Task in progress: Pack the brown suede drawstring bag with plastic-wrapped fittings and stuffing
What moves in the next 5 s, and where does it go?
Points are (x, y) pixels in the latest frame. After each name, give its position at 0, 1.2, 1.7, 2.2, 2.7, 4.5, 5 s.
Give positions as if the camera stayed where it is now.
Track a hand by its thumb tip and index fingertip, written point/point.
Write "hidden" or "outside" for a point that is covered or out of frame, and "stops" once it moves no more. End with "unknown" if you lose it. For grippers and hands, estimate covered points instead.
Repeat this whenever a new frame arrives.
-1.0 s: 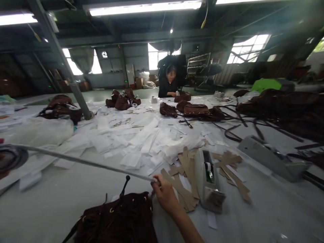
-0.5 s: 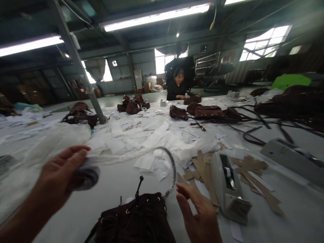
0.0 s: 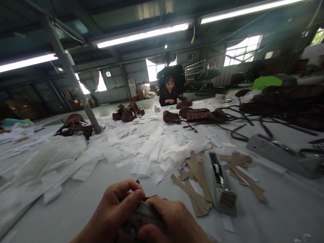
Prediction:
plastic-wrapped bag strap: (139, 216) (138, 205) (152, 214) (149, 205) (142, 200) hidden (148, 207)
left hand: (144, 189)/(139, 198) (126, 175)/(129, 187) (148, 189)/(147, 190) (137, 179)/(144, 180) (132, 173)/(133, 179) unknown
right hand: (141, 226)/(142, 216) (143, 211)/(143, 209) (138, 235)/(148, 209) (150, 209)/(153, 209) (144, 211)/(149, 210) unknown

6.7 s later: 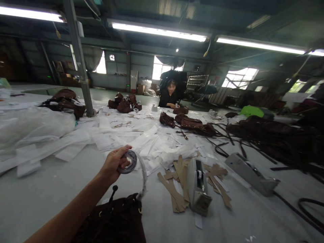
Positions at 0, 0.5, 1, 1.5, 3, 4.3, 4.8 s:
brown suede drawstring bag: (115, 223) (122, 224) (129, 224) (129, 224) (124, 224) (133, 221) (139, 210)
plastic-wrapped bag strap: (128, 161) (126, 154) (137, 163) (145, 169) (142, 168) (144, 174) (147, 198)
left hand: (131, 145)/(131, 147) (130, 139)/(129, 143) (148, 152)/(146, 154) (150, 149)/(146, 153) (142, 158)/(138, 166) (140, 162)/(137, 177) (147, 195)/(143, 200)

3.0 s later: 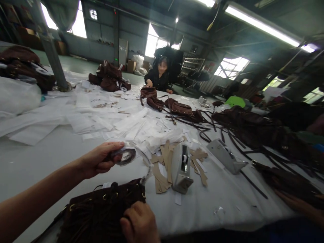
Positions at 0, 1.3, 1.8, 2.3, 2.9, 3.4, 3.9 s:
brown suede drawstring bag: (101, 216) (115, 205) (120, 198) stops
plastic-wrapped bag strap: (125, 155) (127, 162) (129, 189) (127, 185) (117, 166) (117, 166) (116, 163)
left hand: (125, 144)/(119, 153) (123, 148)/(118, 165) (128, 187)/(124, 190) (120, 176)/(119, 187) (112, 152)/(106, 170) (109, 151)/(104, 169) (111, 150)/(109, 166)
right hand: (126, 218)/(127, 218) (88, 228)/(97, 206) (128, 197)/(132, 191) (147, 175)/(138, 176) (153, 169)/(156, 167) (159, 166)/(155, 167) (154, 170)/(146, 172)

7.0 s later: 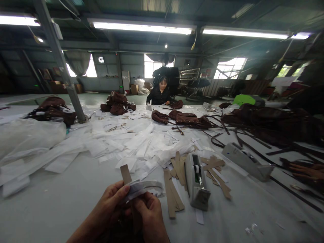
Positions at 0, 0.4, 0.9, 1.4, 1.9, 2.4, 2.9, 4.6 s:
plastic-wrapped bag strap: (139, 190) (136, 189) (138, 200) (140, 212) (143, 221) (143, 237) (140, 227) (150, 195)
brown and white cardboard strip: (130, 192) (130, 206) (135, 189) (145, 203) (149, 215) outside (144, 232) (144, 191)
left hand: (132, 186)/(135, 190) (125, 182)/(127, 192) (137, 193)/(138, 202) (144, 212)/(150, 218) (144, 235)/(147, 234) outside (142, 234)/(140, 239) (143, 186)/(141, 205)
right hand: (133, 193)/(131, 194) (142, 206)/(137, 199) (147, 203)/(139, 202) (141, 205)/(141, 207) (150, 218)/(141, 189) (152, 232)/(150, 231) (150, 225)/(146, 234) unknown

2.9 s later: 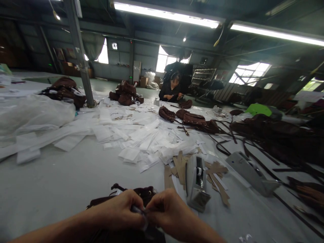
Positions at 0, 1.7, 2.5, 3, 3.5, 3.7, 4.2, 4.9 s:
plastic-wrapped bag strap: (141, 216) (154, 188) (152, 191) (151, 191) (153, 193) (153, 193) (154, 194) (153, 198)
brown and white cardboard strip: (144, 221) (148, 184) (146, 191) (145, 192) (147, 193) (148, 195) (148, 196) (148, 200)
piece of clear tape: hidden hidden (208, 193) (203, 192) (202, 202) (202, 201) (184, 201) (150, 203)
left hand: (143, 223)/(140, 226) (148, 179)/(143, 196) (148, 188)/(145, 199) (146, 188)/(143, 198) (149, 190)/(145, 199) (149, 191)/(146, 200) (149, 190)/(148, 200) (150, 198)/(147, 205)

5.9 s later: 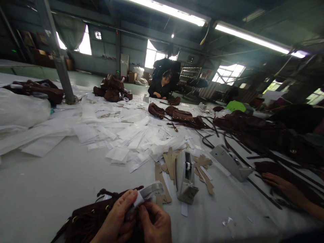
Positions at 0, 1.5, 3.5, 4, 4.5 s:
brown suede drawstring bag: (96, 223) (96, 223) hidden hidden (111, 225)
brown and white cardboard strip: (138, 200) (132, 197) hidden hidden hidden
left hand: (136, 190)/(133, 203) (130, 184)/(136, 187) unknown

